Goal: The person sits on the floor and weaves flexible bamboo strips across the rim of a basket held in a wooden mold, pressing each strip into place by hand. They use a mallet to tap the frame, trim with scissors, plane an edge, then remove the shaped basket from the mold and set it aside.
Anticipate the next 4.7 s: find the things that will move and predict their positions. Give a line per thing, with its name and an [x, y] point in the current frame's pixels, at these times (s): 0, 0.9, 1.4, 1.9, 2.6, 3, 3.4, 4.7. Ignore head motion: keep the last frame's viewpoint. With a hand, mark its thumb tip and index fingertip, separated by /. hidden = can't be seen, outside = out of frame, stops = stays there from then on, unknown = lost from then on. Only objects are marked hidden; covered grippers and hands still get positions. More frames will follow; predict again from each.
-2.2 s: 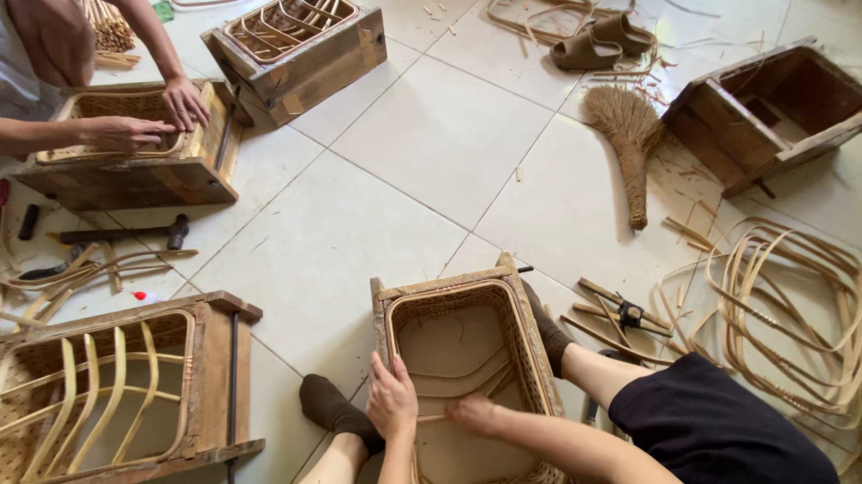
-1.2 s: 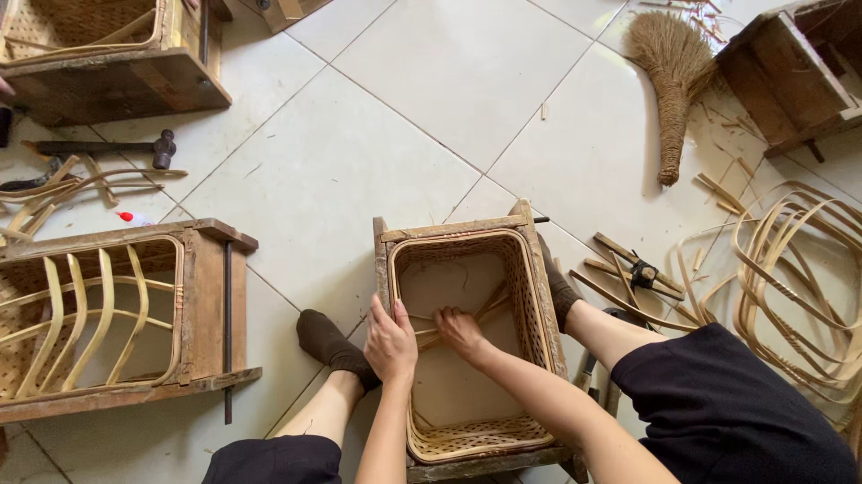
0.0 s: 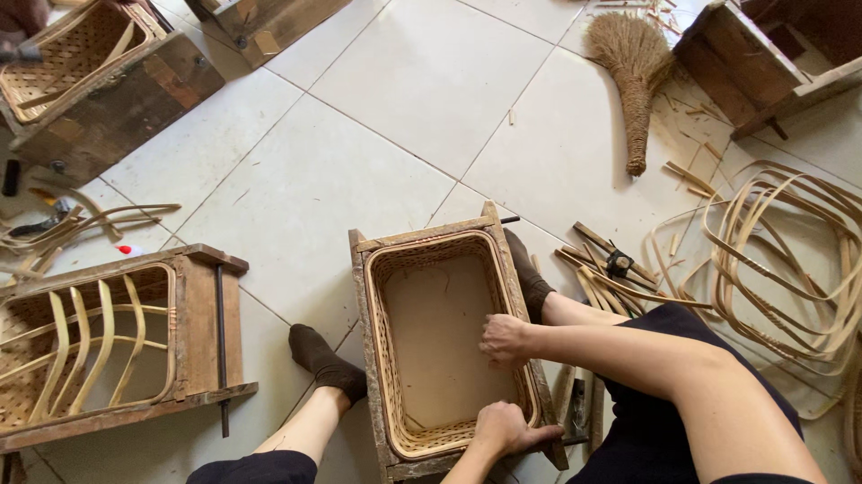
wooden mold holding a woven basket: [451, 346] [451, 350] [445, 345] [461, 360] [461, 360] [444, 337] [441, 342] [437, 343]
long bent bamboo rim strip: [451, 336] [447, 309] [591, 207] [615, 260] stops
black metal T-handle wrench: hidden hidden hidden hidden [571, 333] [516, 251] [530, 254] [504, 258]
left hand: [559, 432]/[511, 432] [529, 392]/[489, 355] [472, 464]/[473, 406] [421, 453]/[428, 413] [336, 286]/[318, 272] [340, 283]/[348, 291] [342, 291]/[350, 303] [336, 293]/[341, 303]
right hand: [488, 367]/[501, 349] [462, 245]/[457, 229] [810, 197]/[797, 207] [615, 374]/[619, 357] [556, 338]/[556, 331] [495, 254]/[493, 246] [513, 270]/[514, 261] [526, 228]/[516, 237]

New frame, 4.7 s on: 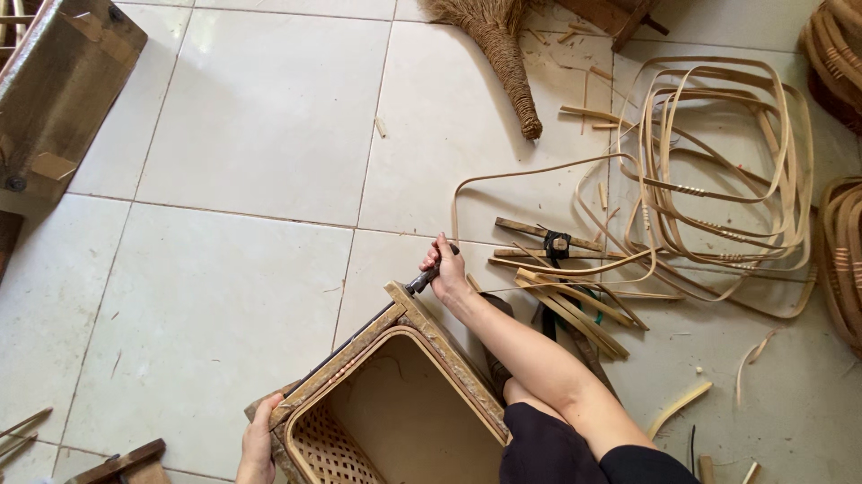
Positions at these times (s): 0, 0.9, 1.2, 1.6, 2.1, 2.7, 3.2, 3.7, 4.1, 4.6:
wooden mold holding a woven basket: [396, 423] [400, 423] [400, 425] [392, 410] [364, 396] [364, 393] [373, 399] [394, 415] [394, 420] [386, 410]
black metal T-handle wrench: [434, 270] [421, 277] [437, 264] [432, 254] [435, 244] [430, 244] [423, 247] [442, 249] [443, 254] [438, 242]
left hand: [274, 396]/[288, 398] [277, 391]/[293, 394] [278, 388]/[294, 387] [291, 368]/[307, 374] [283, 356]/[300, 362] [281, 357]/[297, 365] [285, 353]/[300, 369] [289, 370]/[307, 385] [288, 377]/[300, 382] [291, 358]/[302, 369]
right hand: [441, 228]/[435, 242] [414, 289]/[402, 276] [407, 274]/[412, 271] [420, 290]/[414, 278] [400, 259]/[403, 248] [398, 282]/[397, 277] [400, 286]/[394, 281] [403, 269]/[405, 259] [410, 278]/[412, 275] [407, 281]/[403, 275]

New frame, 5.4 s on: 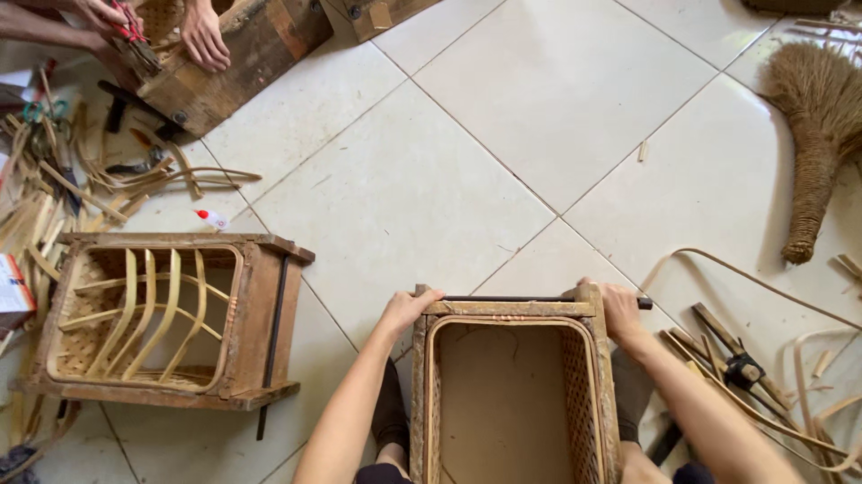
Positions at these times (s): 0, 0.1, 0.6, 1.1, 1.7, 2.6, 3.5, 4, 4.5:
wooden mold holding a woven basket: [515, 406] [513, 403] [506, 412] [487, 411] [465, 412] [481, 366] [468, 263] [463, 268] [474, 262]
black metal T-handle wrench: [624, 304] [616, 298] [623, 308] [614, 314] [597, 323] [580, 323] [595, 410] [599, 413] [586, 395]
left hand: [442, 290]/[433, 303] [446, 294]/[424, 307] [431, 301]/[425, 315] [419, 309]/[410, 322] [403, 311]/[397, 321] [411, 351]/[404, 322] [404, 388]/[396, 394] [396, 393]/[394, 394] [404, 378]/[401, 384]
right hand: [571, 291]/[566, 278] [569, 307]/[556, 294] [572, 305]/[574, 297] [577, 298]/[585, 299] [580, 312]/[580, 310] [563, 334]/[587, 287] [581, 422]/[581, 404] [579, 404]/[574, 404] [578, 414]/[581, 412]

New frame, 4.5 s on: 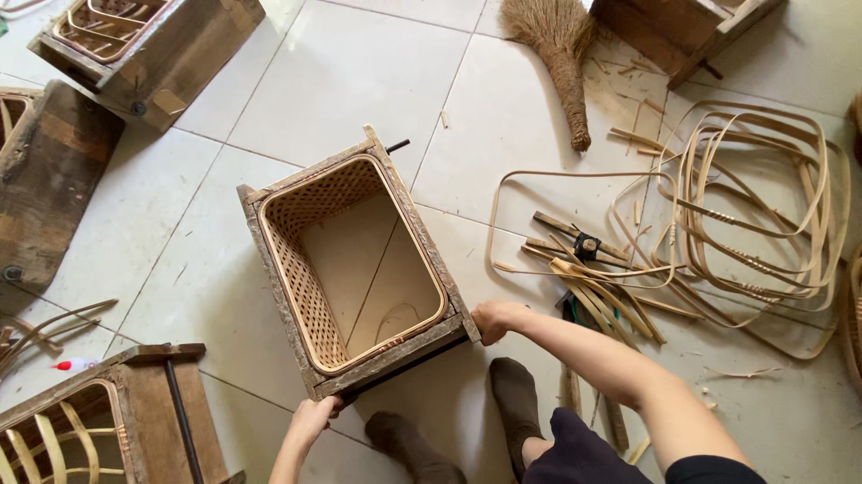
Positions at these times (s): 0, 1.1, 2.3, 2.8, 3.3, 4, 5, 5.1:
black metal T-handle wrench: [490, 321] [512, 317] [508, 333] [503, 345] [512, 339] stops
left hand: [337, 396]/[340, 404] [345, 391]/[350, 396] [331, 405]/[337, 403] [325, 409]/[317, 415] [333, 417]/[327, 418] [327, 417]/[320, 423] [325, 417]/[313, 421] [325, 416]/[309, 421]
right hand: [491, 340]/[493, 337] [483, 322]/[479, 310] [484, 335]/[470, 312] [495, 364]/[496, 360] [502, 364]/[483, 332] [501, 358]/[472, 315] [493, 347]/[486, 314] [489, 346]/[479, 328]

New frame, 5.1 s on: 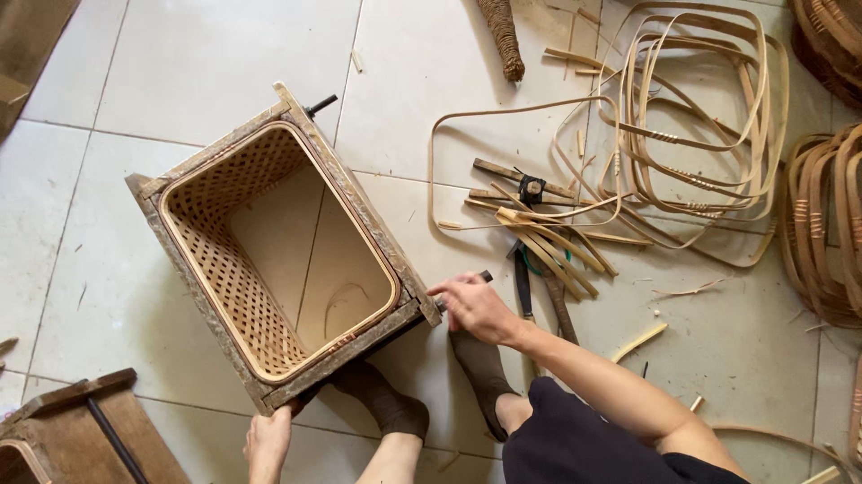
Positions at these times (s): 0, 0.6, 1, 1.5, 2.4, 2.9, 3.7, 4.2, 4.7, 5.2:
right hand: [439, 305]/[427, 287] [457, 317]/[429, 286] [440, 291]/[425, 280] [448, 298]/[435, 290] [444, 304]/[429, 289] [444, 295]/[434, 288] [446, 297]/[438, 291] [450, 303]/[443, 296] [445, 297]/[429, 288] [453, 280]/[433, 283]

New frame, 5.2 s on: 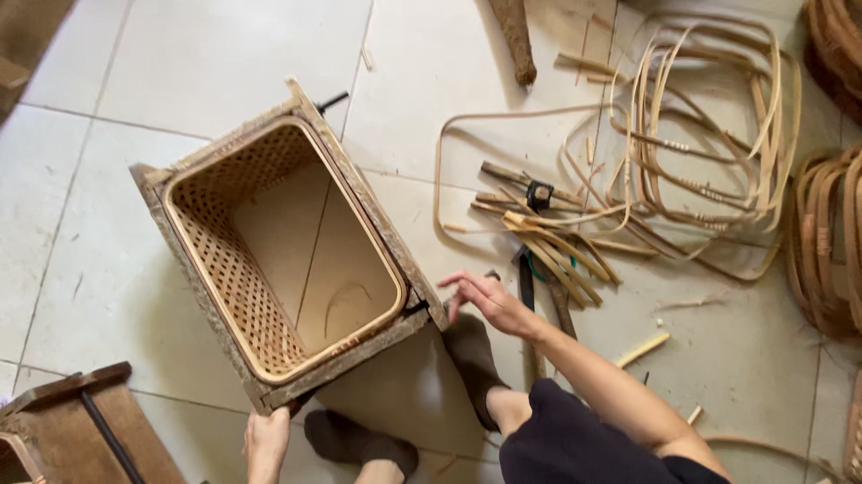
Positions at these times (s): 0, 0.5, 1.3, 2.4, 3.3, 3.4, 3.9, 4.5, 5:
wooden mold holding a woven basket: [285, 250] [288, 252] [287, 251] [347, 296] [342, 313] [342, 313] [349, 314] [351, 319] [342, 308]
black metal T-handle wrench: [471, 290] [472, 291] [472, 290] [502, 353] [387, 165] [386, 166] [389, 165] [387, 160] [386, 153]
left hand: [285, 405]/[270, 399] [289, 400]/[271, 397] [287, 406]/[269, 403] [336, 412]/[320, 401] [213, 265]/[230, 267] [211, 267]/[228, 269] [213, 266]/[228, 265] [213, 266]/[226, 268] [199, 255]/[182, 265]
right hand: [457, 285]/[437, 286] [454, 297]/[441, 278] [459, 301]/[443, 285] [504, 366]/[478, 322] [371, 181]/[374, 176] [372, 190]/[376, 182] [362, 167]/[368, 168] [361, 177]/[355, 166] [354, 166]/[345, 158]

